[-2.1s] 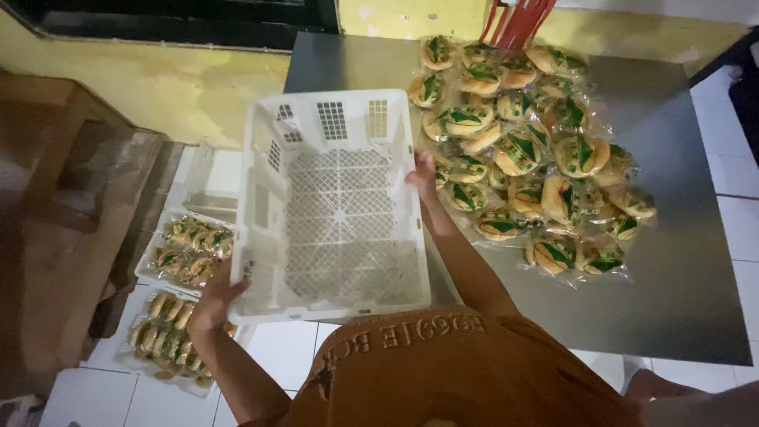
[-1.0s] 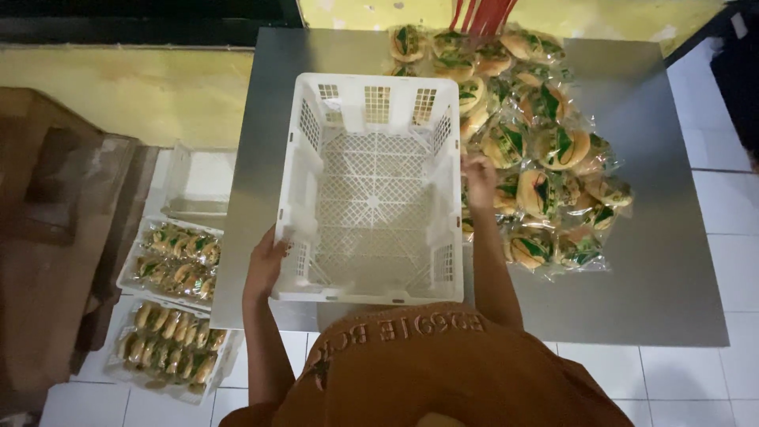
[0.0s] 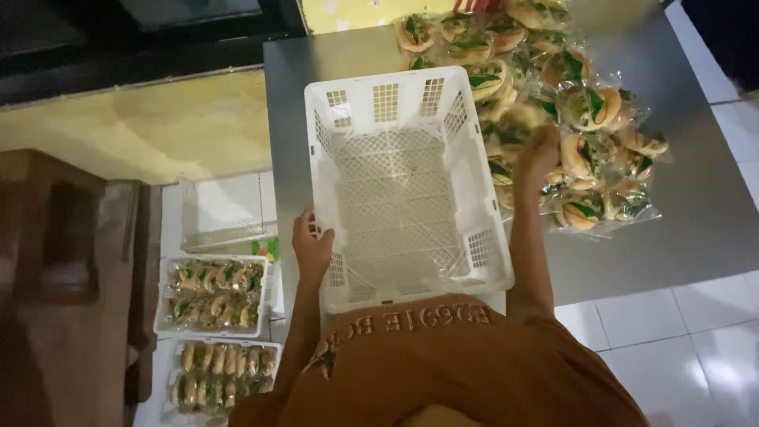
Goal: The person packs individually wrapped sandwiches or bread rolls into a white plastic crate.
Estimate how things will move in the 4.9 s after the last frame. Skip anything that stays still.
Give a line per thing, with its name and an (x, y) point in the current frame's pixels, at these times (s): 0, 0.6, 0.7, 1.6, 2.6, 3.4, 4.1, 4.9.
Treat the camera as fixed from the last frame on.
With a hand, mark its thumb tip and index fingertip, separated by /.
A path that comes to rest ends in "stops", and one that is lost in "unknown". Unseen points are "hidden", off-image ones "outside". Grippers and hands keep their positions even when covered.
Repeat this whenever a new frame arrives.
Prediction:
white plastic crate: (403, 192) (382, 189) stops
wrapped sandwich roll: (522, 123) (444, 260) (437, 263) (455, 262) (451, 264) (434, 267) (427, 269) (427, 269)
wrapped sandwich roll: (498, 173) (498, 173) (498, 173) (496, 168) (469, 209) (434, 253) (438, 252) (430, 254)
wrapped sandwich roll: (516, 209) (516, 209) (516, 209) (516, 209) (516, 209) (516, 209) (499, 226) (533, 195)
left hand: (331, 232)/(315, 205) (346, 230)/(325, 202) (377, 249)/(376, 218) (449, 276)/(449, 257) (449, 260)/(447, 256) (436, 270)/(440, 249) (441, 276)/(432, 243) (431, 259)/(413, 241)
right hand: (539, 129)/(536, 131) (464, 239)/(454, 228) (455, 246)/(445, 245) (480, 189)/(495, 159) (499, 233)/(493, 221) (439, 262)/(431, 246) (485, 243)/(492, 219) (553, 213)/(554, 183)

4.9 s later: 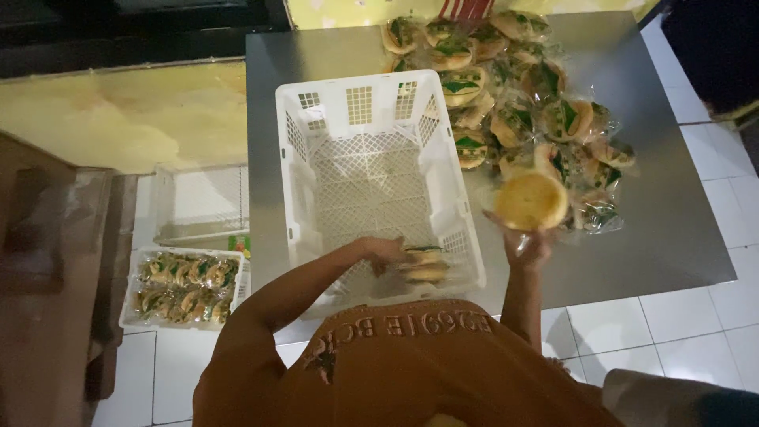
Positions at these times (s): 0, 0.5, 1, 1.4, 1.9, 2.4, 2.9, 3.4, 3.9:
white plastic crate: (374, 190) (374, 190) (374, 190) (374, 190) (374, 190) (374, 190) (368, 180) (354, 177) (339, 174)
wrapped sandwich roll: (530, 202) (416, 238) (413, 247) (408, 249) (409, 237) (409, 236) (420, 232) (418, 229) (399, 224)
left hand: (417, 264)/(398, 246) (405, 257)/(395, 264) (405, 254)/(407, 251) (410, 244)/(403, 235) (402, 239)/(402, 229) (411, 254)/(400, 223) (424, 242)/(426, 220) (428, 237)/(425, 217) (397, 242)/(398, 219)
right hand: (538, 224)/(539, 196) (432, 233)/(418, 219) (421, 268)/(419, 250) (409, 263)/(402, 247) (459, 224)/(458, 214) (451, 226)/(452, 217) (450, 226)/(450, 219) (447, 221)/(449, 198) (513, 184)/(537, 169)

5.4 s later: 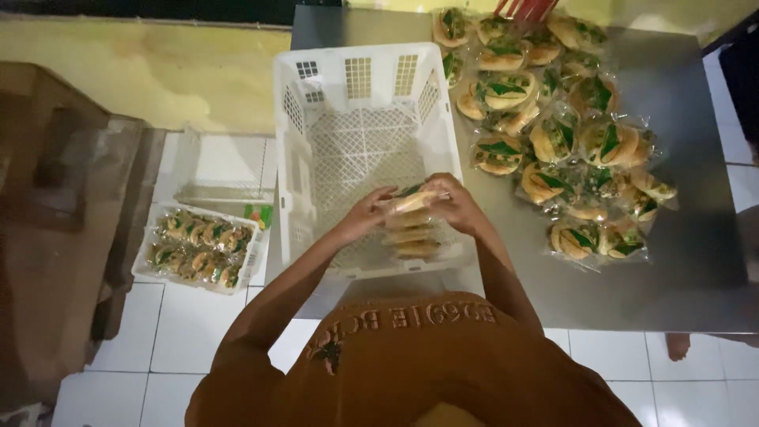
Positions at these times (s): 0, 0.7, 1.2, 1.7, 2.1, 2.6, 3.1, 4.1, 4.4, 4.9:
wrapped sandwich roll: (410, 198) (399, 195) (393, 195) (394, 200) (393, 203) (395, 200) (401, 205) (394, 210) (393, 225) (393, 225)
wrapped sandwich roll: (547, 184) (547, 184) (547, 184) (547, 184) (547, 184) (547, 184) (547, 184) (480, 178) (404, 179) (388, 199)
left hand: (394, 209)/(394, 186) (383, 221)/(387, 200) (378, 216)/(384, 194) (374, 211)/(372, 190) (373, 211)/(374, 191) (376, 204)/(376, 185) (404, 215)/(414, 189) (419, 203)/(413, 190) (381, 163)/(383, 157) (386, 178)/(376, 190)
right hand: (425, 204)/(424, 184) (419, 209)/(416, 206) (423, 210)/(421, 205) (421, 228)/(422, 222) (417, 250)/(421, 246) (415, 233)/(416, 232) (402, 210)/(398, 203) (488, 190)/(496, 171) (411, 185)/(413, 161) (379, 201)/(409, 207)

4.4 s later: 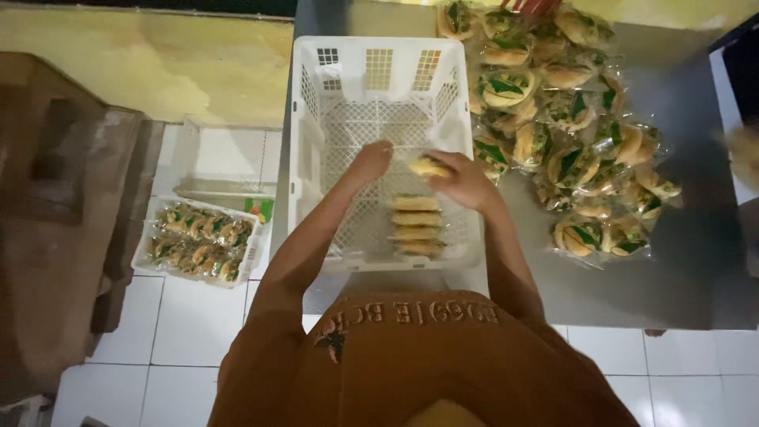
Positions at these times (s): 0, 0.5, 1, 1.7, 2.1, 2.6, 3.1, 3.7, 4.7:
wrapped sandwich roll: (429, 167) (403, 190) (419, 199) (431, 212) (415, 197) stops
wrapped sandwich roll: (531, 144) (531, 144) (542, 142) (543, 149) (491, 137) (413, 178) (406, 180) (414, 171) (412, 173)
left hand: (390, 153)/(391, 147) (395, 168)/(385, 181) (429, 200)/(422, 190) (424, 206)/(406, 188) (411, 185)/(387, 199) (385, 169)/(380, 177) (401, 168)/(408, 177) (399, 162)/(379, 163) (404, 175)/(405, 165)
right hand: (425, 175)/(427, 150) (390, 192)/(419, 198) (506, 144)/(510, 143) (550, 147)/(551, 149) (490, 140)/(501, 115) (421, 181)/(407, 164) (405, 192)/(397, 171) (494, 124)/(492, 111) (505, 111)/(515, 97)

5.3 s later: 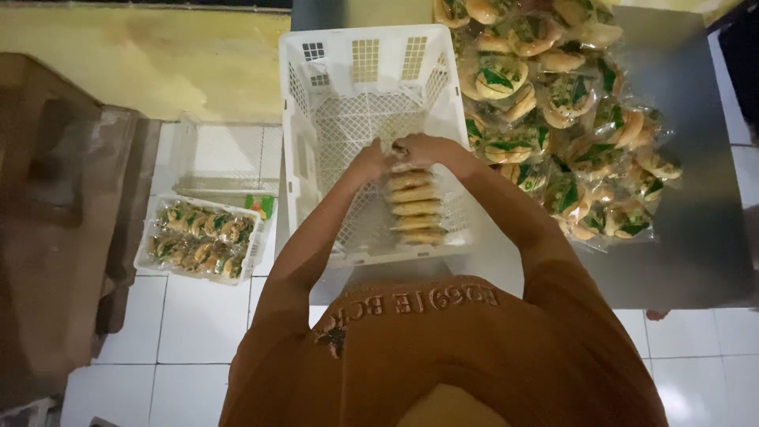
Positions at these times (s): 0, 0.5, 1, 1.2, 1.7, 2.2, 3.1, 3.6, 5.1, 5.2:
wrapped sandwich roll: (508, 148) (503, 143) (498, 137) (502, 119) (401, 120) (388, 145) (398, 136) (395, 133) (388, 129) (387, 128)
wrapped sandwich roll: hidden hidden hidden hidden (505, 85) (505, 85) (494, 83) (515, 44) (382, 113) (378, 115)
left hand: (404, 160)/(375, 136) (397, 160)/(394, 144) (387, 156)/(392, 144) (390, 156)/(391, 143) (393, 159)/(386, 153) (393, 163)/(363, 130) (381, 159)/(380, 150) (394, 154)/(391, 148) (377, 137)/(363, 125) (379, 135)/(357, 104)
right hand: (398, 163)/(394, 147) (475, 121)/(468, 105) (493, 156)/(490, 129) (508, 121)/(521, 105) (410, 120)/(396, 101) (413, 156)/(387, 127) (479, 112)/(489, 70) (504, 69)/(522, 53) (399, 120)/(377, 104) (387, 132)/(375, 105)

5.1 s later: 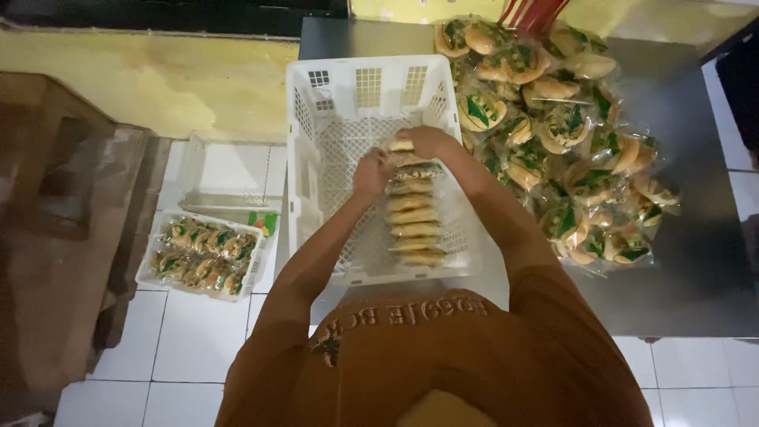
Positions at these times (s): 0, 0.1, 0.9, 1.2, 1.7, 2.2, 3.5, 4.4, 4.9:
wrapped sandwich roll: (401, 145) (398, 147) (405, 153) (409, 146) (415, 151) (413, 148) (411, 155) stops
wrapped sandwich roll: (480, 110) (480, 110) (475, 114) (486, 91) (418, 126) (409, 127) (400, 130) (412, 134) (411, 140)
wrapped sandwich roll: hidden hidden hidden hidden (523, 74) (523, 74) (499, 46) (406, 114) (404, 123)
left hand: (395, 167)/(382, 155) (397, 165)/(377, 136) (402, 158)/(386, 144) (400, 144)/(395, 139) (400, 151)/(399, 143) (398, 140)/(394, 144) (388, 142)/(387, 140) (397, 148)/(396, 142) (395, 149)/(399, 147)
right hand: (417, 150)/(395, 135) (405, 161)/(393, 136) (464, 128)/(483, 99) (479, 99)/(494, 85) (423, 118)/(413, 107) (414, 130)/(403, 116) (507, 63)/(514, 43) (424, 121)/(409, 104) (428, 131)/(407, 112)

